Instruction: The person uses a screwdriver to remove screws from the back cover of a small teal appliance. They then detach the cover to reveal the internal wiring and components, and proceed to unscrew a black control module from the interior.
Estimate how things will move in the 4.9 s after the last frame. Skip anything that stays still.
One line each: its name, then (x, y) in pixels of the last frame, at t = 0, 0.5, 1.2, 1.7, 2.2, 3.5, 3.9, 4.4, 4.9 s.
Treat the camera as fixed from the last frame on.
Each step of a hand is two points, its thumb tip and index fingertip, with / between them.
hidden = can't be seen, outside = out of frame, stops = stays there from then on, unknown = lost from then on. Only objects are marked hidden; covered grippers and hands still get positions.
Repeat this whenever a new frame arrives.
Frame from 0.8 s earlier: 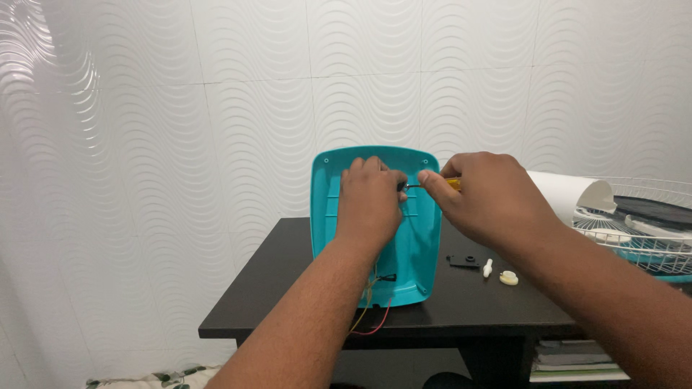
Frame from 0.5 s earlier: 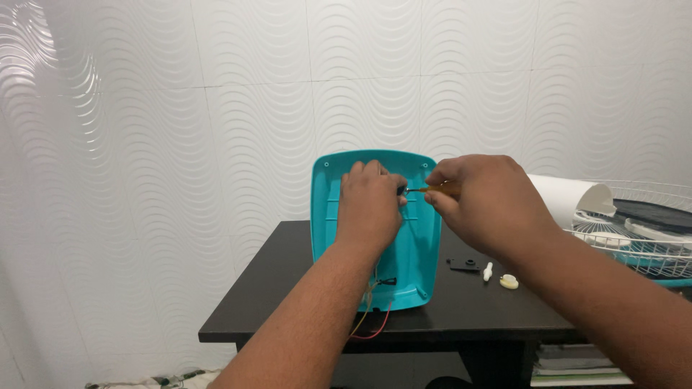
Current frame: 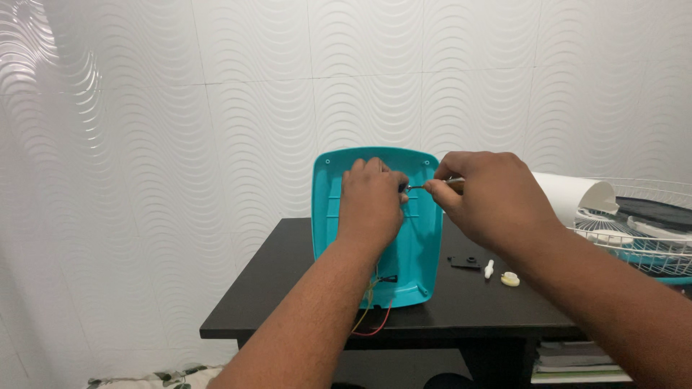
yellow-handled screwdriver: (446, 185) (445, 187) (442, 191) (445, 189) (449, 190) (465, 249) (462, 260) (445, 290) (445, 290)
right hand: (427, 188)/(440, 186) (424, 190)/(445, 187) (430, 202)/(435, 188) (426, 194)/(437, 183) (430, 194)/(440, 185) (470, 249)/(469, 239) (464, 272)/(475, 268) (451, 218)/(454, 215) (412, 193)/(417, 191)

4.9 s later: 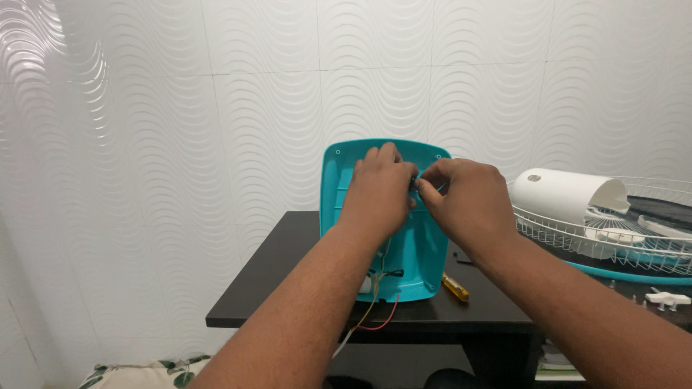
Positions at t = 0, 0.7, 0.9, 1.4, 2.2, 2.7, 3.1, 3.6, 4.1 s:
teal fan base: (385, 221) (382, 221) (380, 222) (375, 218) (378, 220) (381, 216) (378, 208) (350, 207) (335, 204)
black switch module: (410, 182) (405, 180) (402, 183) (395, 177) (393, 181) (347, 266) (363, 278) (349, 274) (328, 271)
small silver screw: (417, 182) hidden hidden hidden hidden (539, 282) stops
left hand: (407, 192)/(413, 179) (395, 188)/(403, 184) (391, 189)/(402, 182) (394, 189)/(398, 165) (399, 198)/(400, 169) (376, 263)/(348, 254) (385, 284)/(362, 266) (368, 285)/(341, 271) (347, 278)/(327, 259)
right hand: (421, 186)/(426, 184) (444, 189)/(449, 186) (492, 228)/(499, 222) (539, 288)/(543, 289) (483, 267)/(489, 261) (410, 274)/(412, 251) (395, 293)/(392, 263) (407, 294)/(404, 285) (416, 287)/(409, 285)

